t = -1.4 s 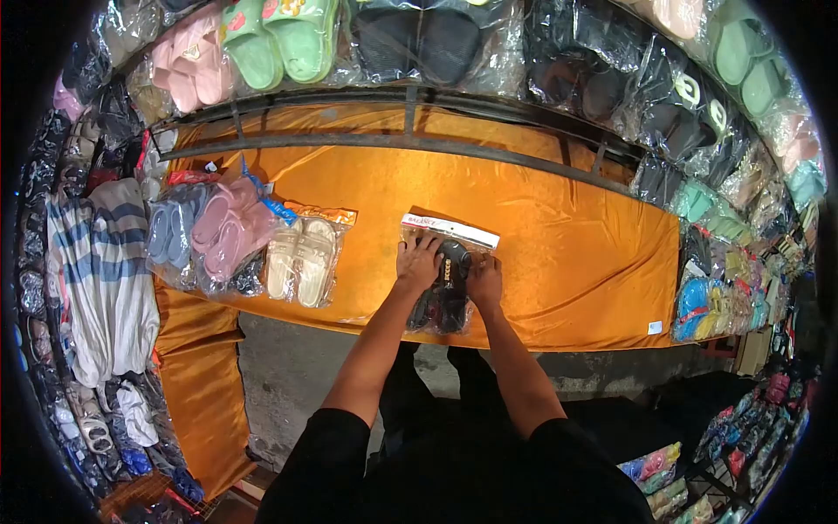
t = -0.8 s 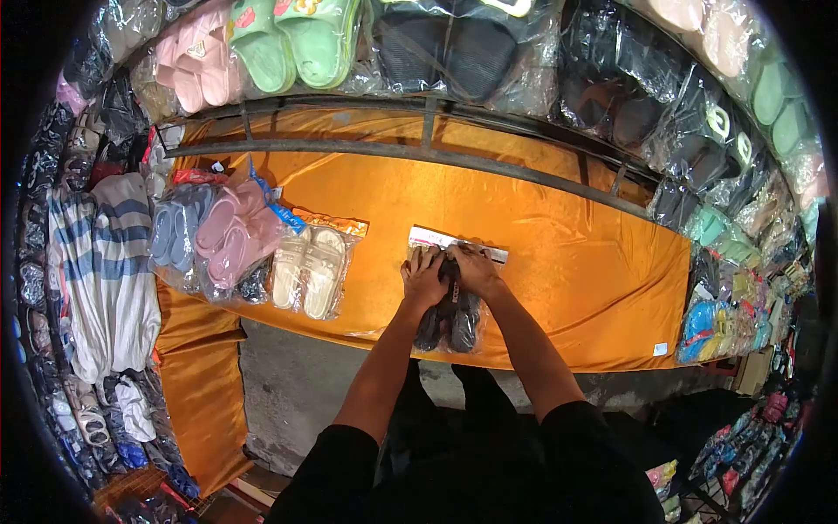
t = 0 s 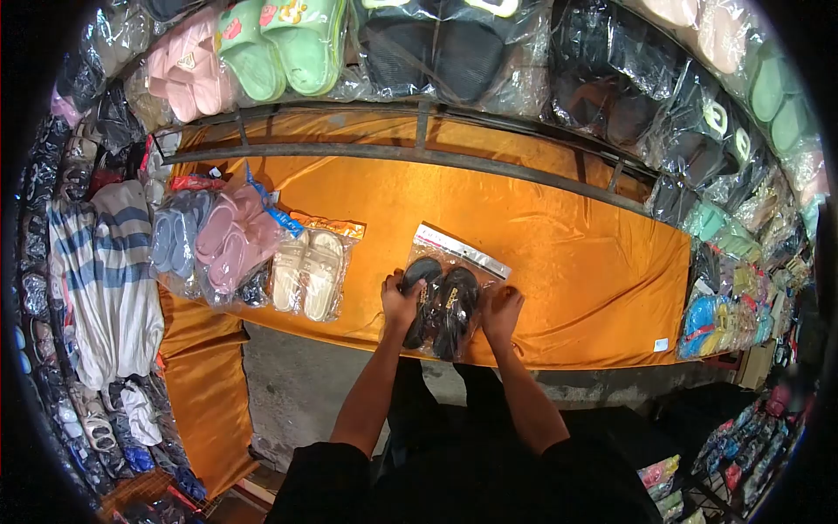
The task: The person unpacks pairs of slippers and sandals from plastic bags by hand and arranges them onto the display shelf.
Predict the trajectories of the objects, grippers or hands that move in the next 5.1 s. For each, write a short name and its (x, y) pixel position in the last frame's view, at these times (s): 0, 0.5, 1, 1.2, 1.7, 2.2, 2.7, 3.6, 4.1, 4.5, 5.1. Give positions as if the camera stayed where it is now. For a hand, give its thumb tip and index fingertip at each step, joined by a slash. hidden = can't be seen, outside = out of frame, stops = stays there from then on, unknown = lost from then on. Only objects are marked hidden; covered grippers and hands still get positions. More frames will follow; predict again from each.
black flip-flops in clear plastic bag: (445, 295) (444, 297) (445, 297) (453, 298) (458, 299) (463, 294) (496, 331) (508, 326) (537, 331) (599, 300) (640, 238)
left hand: (423, 285)/(404, 271) (411, 300)/(399, 282) (417, 333)/(401, 326) (423, 342)/(416, 332) (429, 339)/(432, 330) (437, 334)/(433, 319) (456, 342)/(455, 328) (492, 377)/(494, 358) (504, 377)/(514, 359) (578, 351)/(577, 333) (623, 283)/(617, 261)
right hand: (487, 296)/(502, 286) (483, 312)/(484, 306) (461, 339)/(464, 342) (479, 339)/(483, 332) (493, 334)/(493, 325) (487, 330)/(493, 317) (533, 321)/(527, 318) (532, 365)/(538, 343) (552, 377)/(555, 362) (606, 344)/(609, 330) (645, 283)/(647, 267)

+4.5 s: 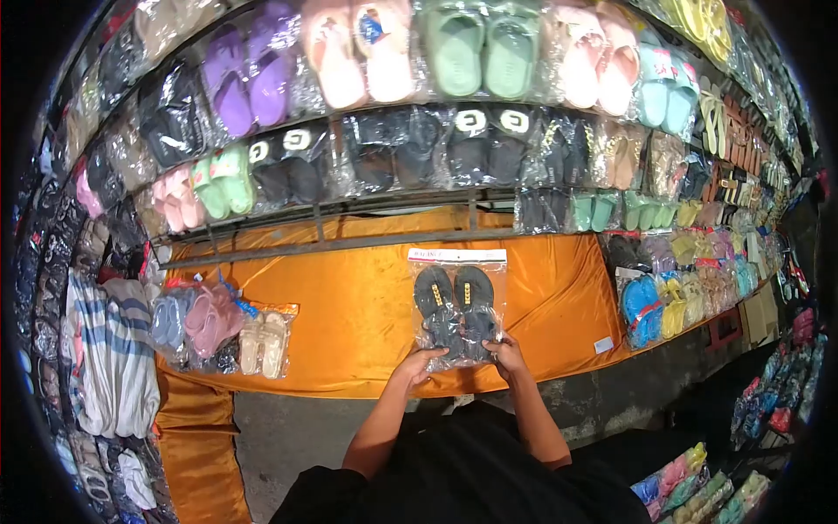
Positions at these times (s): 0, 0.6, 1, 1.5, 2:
black flip-flops in clear plastic bag: (457, 307) (490, 249) (482, 222) (493, 218) (490, 221)
left hand: (448, 351)/(451, 340) (480, 288)/(474, 274) (474, 250)/(467, 242) (478, 223)/(468, 215) (473, 228)/(454, 217)
right hand: (483, 343)/(484, 331) (514, 284)/(514, 271) (504, 246)/(506, 233) (510, 215)/(513, 211) (510, 221)/(518, 217)

